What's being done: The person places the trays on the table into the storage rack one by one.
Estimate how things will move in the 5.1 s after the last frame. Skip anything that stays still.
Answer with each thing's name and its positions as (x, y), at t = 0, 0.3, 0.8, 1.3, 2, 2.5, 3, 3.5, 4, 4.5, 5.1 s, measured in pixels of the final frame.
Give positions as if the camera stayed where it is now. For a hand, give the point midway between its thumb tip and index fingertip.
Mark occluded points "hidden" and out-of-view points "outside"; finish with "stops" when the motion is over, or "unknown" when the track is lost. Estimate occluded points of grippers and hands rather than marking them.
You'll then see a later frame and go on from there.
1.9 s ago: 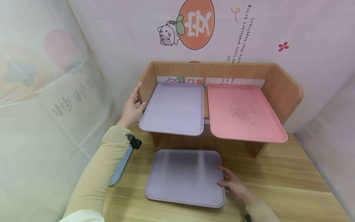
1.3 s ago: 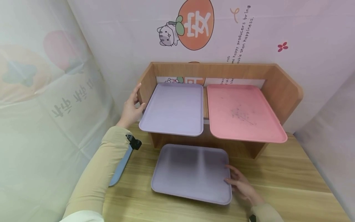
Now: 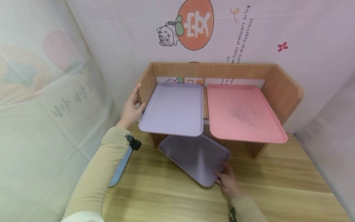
purple plastic tray: (195, 156) (193, 156) (191, 154) (190, 154) (186, 154) (186, 155) (184, 155) (180, 153) (176, 150) stops
right hand: (221, 166) (220, 168) (214, 168) (208, 171) (207, 174) (220, 168) (218, 168) (212, 168) (208, 165) (208, 164) (227, 169)

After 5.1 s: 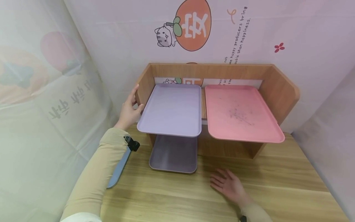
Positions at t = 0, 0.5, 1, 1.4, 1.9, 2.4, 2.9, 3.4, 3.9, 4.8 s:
blue plastic tray: (118, 168) (118, 168) (118, 168) (118, 168) (118, 168) (118, 168) (118, 168) (113, 161) (112, 161) (127, 160)
left hand: (145, 95) (145, 95) (145, 95) (145, 95) (145, 95) (135, 109) (115, 148) (113, 169) (115, 171) (133, 170)
right hand: (226, 169) (257, 166) (296, 125) (293, 100) stops

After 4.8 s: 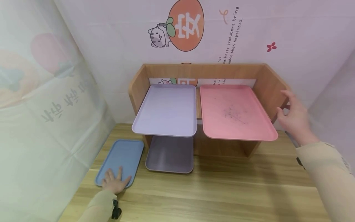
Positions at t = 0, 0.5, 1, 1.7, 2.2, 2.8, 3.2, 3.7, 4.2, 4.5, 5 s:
blue plastic tray: (121, 162) (125, 163) (126, 163) (125, 163) (125, 164) (124, 166) (118, 167) (117, 167) (129, 172) (144, 174) (177, 167)
left hand: (129, 172) (133, 172) (120, 170) (120, 174) (121, 173) (116, 172) (109, 172) (106, 171) (116, 177) (132, 177) (165, 168)

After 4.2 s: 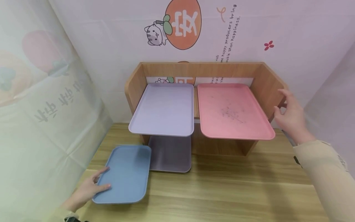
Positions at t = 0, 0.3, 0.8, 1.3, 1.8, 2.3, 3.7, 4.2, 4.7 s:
blue plastic tray: (124, 173) (140, 176) (174, 166) (206, 169) (218, 170) (221, 169) (221, 169) (219, 156) (219, 152)
left hand: (112, 177) (129, 177) (163, 168) (194, 170) (207, 171) (210, 171) (217, 191) (217, 178) (218, 171)

